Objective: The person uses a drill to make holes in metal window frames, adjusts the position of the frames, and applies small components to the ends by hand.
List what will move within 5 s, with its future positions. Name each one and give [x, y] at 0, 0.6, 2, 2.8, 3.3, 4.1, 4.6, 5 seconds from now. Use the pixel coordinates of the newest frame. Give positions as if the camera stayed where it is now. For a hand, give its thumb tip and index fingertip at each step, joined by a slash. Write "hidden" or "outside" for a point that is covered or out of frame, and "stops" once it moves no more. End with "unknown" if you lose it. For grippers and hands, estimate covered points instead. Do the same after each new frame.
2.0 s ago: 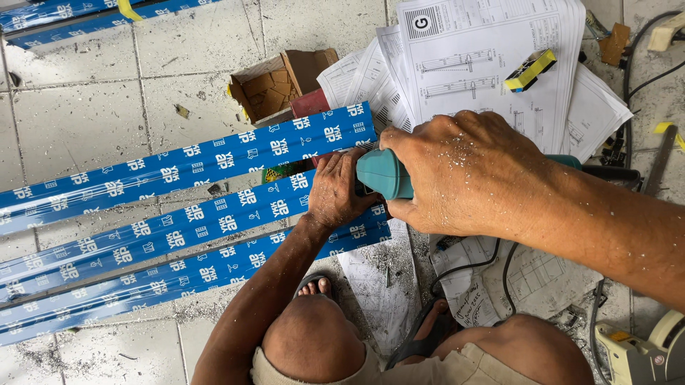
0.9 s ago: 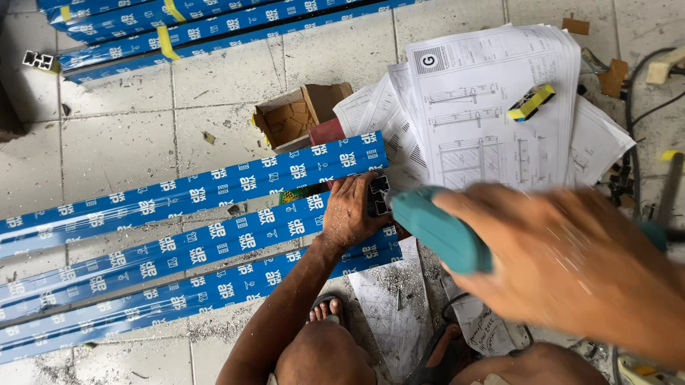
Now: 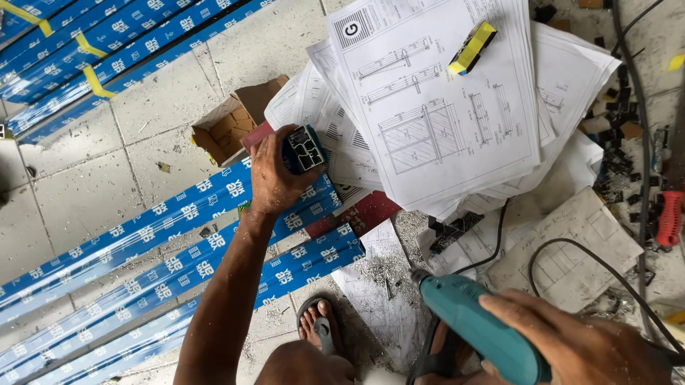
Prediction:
teal electric drill: [482, 326] [455, 298] [452, 297] [455, 302] [424, 237] [301, 146] [284, 143] [294, 141]
black aluminium frame profile: [303, 151] [303, 151] [303, 151] [305, 150] [308, 149] [316, 145] [311, 146] [304, 149]
right hand: [488, 377]/[477, 287] [470, 358]/[462, 281] [468, 356]/[459, 282] [474, 346]/[458, 277] [436, 280]/[431, 199] [305, 182]/[325, 123] [286, 171]/[312, 147] [298, 173]/[314, 120]

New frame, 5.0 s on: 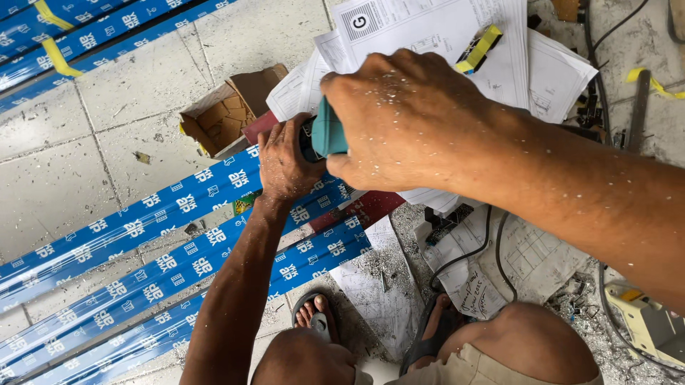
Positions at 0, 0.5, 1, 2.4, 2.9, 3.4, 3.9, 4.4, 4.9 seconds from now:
teal electric drill: [333, 128] [327, 130] [328, 130] [329, 131] [358, 118] [520, 181] [526, 197] [516, 179] [365, 106]
right hand: [337, 161]/[352, 108] [332, 159]/[347, 105] [340, 158]/[350, 107] [341, 160]/[343, 111] [379, 164]/[391, 102] [527, 215]/[534, 151] [532, 231]/[533, 165] [519, 211]/[522, 137] [376, 144]/[382, 95]

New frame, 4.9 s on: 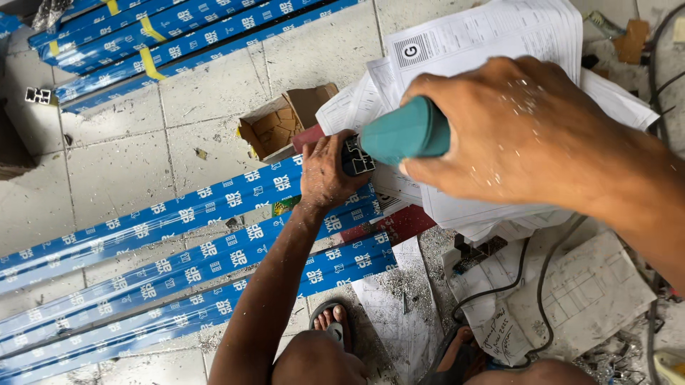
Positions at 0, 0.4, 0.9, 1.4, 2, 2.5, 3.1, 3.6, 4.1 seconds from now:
teal electric drill: [407, 132] [365, 122] [343, 118] [350, 118] [349, 121] [349, 120] [349, 121] [344, 129] [427, 121]
right hand: [413, 167]/[423, 123] [370, 155]/[377, 112] [348, 143]/[362, 104] [353, 142]/[369, 100] [354, 149]/[369, 103] [358, 147]/[374, 111] [358, 148]/[370, 108] [350, 155]/[355, 107] [432, 164]/[441, 117]

